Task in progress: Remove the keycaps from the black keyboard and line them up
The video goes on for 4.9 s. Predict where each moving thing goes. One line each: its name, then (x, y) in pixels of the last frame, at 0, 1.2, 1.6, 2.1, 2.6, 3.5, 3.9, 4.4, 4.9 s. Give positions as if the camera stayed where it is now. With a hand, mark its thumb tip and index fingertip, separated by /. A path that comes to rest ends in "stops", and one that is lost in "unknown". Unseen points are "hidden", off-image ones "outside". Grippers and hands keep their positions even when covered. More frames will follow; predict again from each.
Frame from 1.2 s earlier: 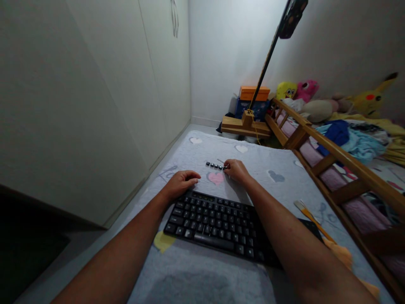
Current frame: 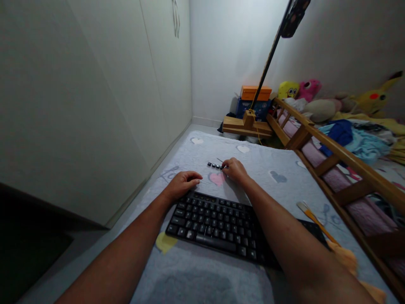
wire keycap puller with black handle: (226, 163) (241, 193) (238, 195) (237, 197) (228, 197) (228, 196) (231, 196) (234, 197) (237, 197)
right hand: (224, 169)/(222, 167) (232, 199)/(228, 197) (233, 201)/(226, 200) (233, 203)/(226, 204) (223, 200)/(218, 205) (225, 199)/(219, 202) (227, 200)/(221, 203) (231, 203)/(224, 205) (231, 201)/(224, 202)

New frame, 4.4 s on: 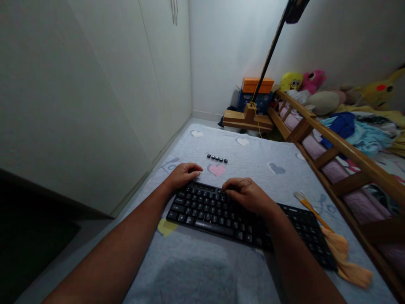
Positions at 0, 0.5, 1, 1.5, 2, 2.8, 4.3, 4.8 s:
wire keycap puller with black handle: (233, 187) (235, 186) (239, 183) (238, 184) (235, 185) (229, 183) (225, 182) (225, 181)

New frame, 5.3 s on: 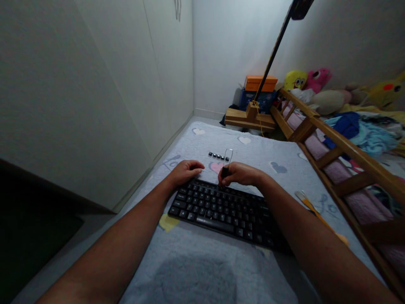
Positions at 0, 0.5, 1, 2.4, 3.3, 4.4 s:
wire keycap puller with black handle: (225, 172) (226, 166) (230, 167) (258, 171) (293, 168) (294, 168)
small black keycap: (220, 187) (219, 184) (218, 183) (226, 175) (232, 161) (233, 161)
left hand: (202, 171)/(204, 170) (203, 172)/(205, 168) (219, 185)/(219, 181) (228, 179)/(229, 175) (232, 163)/(234, 161) (232, 163)/(234, 161)
right hand: (224, 185)/(222, 185) (222, 179)/(221, 178) (222, 180)/(220, 178) (247, 171)/(244, 170) (278, 167)/(278, 166) (278, 167)/(278, 167)

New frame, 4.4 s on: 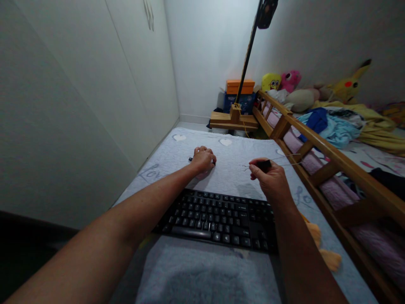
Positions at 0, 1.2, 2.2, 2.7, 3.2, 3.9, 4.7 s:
wire keycap puller with black handle: (264, 165) (254, 171) (222, 186) (215, 193) stops
left hand: (213, 166)/(215, 164) (212, 165)/(214, 163) (195, 172)/(198, 171) (184, 176)/(186, 177) stops
right hand: (249, 166)/(251, 165) (242, 171)/(240, 170) (214, 193)/(211, 190) (209, 197)/(206, 196) (210, 198)/(207, 198) (210, 195)/(207, 194) (210, 196)/(208, 195)

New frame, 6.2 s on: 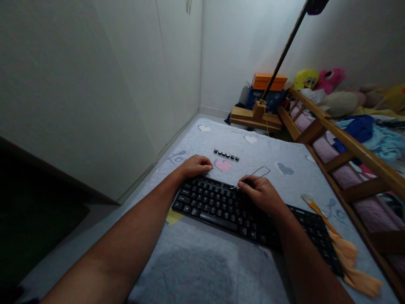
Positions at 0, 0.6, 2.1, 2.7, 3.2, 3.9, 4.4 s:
wire keycap puller with black handle: (249, 181) (255, 186) (246, 176) (255, 162) (248, 155) (248, 156) (253, 153)
small black keycap: (232, 187) (234, 187) (237, 180) (245, 167) (242, 161) stops
left hand: (213, 169)/(212, 171) (219, 175)/(223, 171) (232, 183)/(235, 181) (218, 173)/(222, 166) (206, 171)/(206, 171) stops
right hand: (239, 184)/(237, 189) (246, 190)/(239, 189) (241, 184)/(237, 179) (246, 170)/(246, 169) (243, 161)/(243, 161) (242, 161)/(242, 161) (247, 159)/(247, 158)

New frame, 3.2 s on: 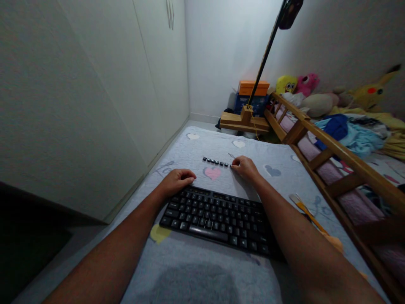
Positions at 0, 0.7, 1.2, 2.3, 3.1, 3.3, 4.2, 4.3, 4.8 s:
wire keycap puller with black handle: (237, 160) (237, 161) (241, 158) (287, 202) (271, 201) (253, 198) (243, 203) stops
left hand: (194, 180)/(196, 180) (194, 180)/(195, 181) (194, 181)/(195, 181) (198, 185)/(194, 191) (195, 179)/(195, 185) stops
right hand: (233, 166)/(232, 166) (232, 167)/(231, 166) (236, 164)/(236, 163) (281, 200)/(278, 208) (261, 206)/(257, 198) (244, 203)/(241, 199) (237, 205)/(233, 202) (236, 204)/(233, 202) (233, 204)/(231, 204)

